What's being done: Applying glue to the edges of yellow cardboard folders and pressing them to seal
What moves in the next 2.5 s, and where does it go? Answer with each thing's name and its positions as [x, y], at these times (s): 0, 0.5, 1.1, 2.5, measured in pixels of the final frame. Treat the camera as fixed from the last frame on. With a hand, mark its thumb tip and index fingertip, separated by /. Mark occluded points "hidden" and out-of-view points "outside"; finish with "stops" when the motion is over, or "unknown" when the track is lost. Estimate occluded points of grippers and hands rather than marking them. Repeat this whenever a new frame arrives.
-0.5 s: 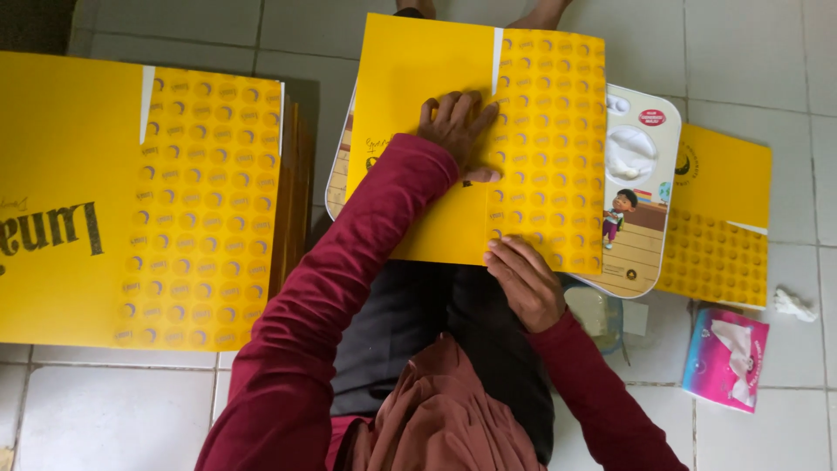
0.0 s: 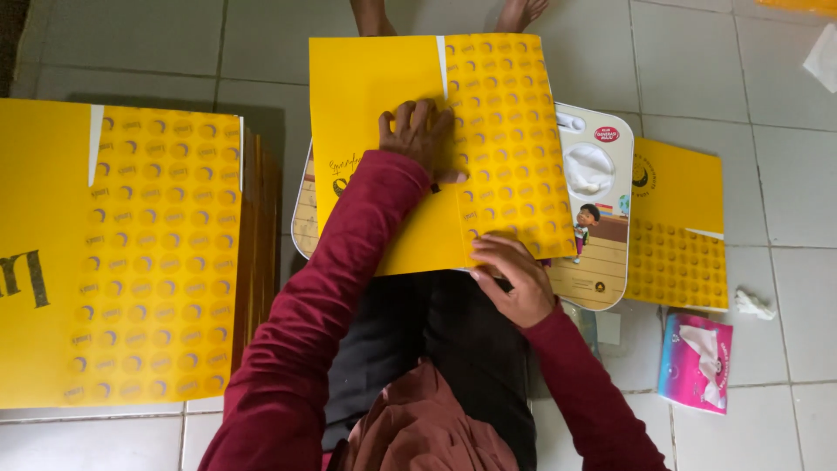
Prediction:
small white tissue wad: [590, 177] [595, 173] [639, 179] [451, 241]
right hand: [471, 266]/[469, 251] [592, 179]/[595, 171] [650, 189]/[664, 153] [473, 259]/[460, 253]

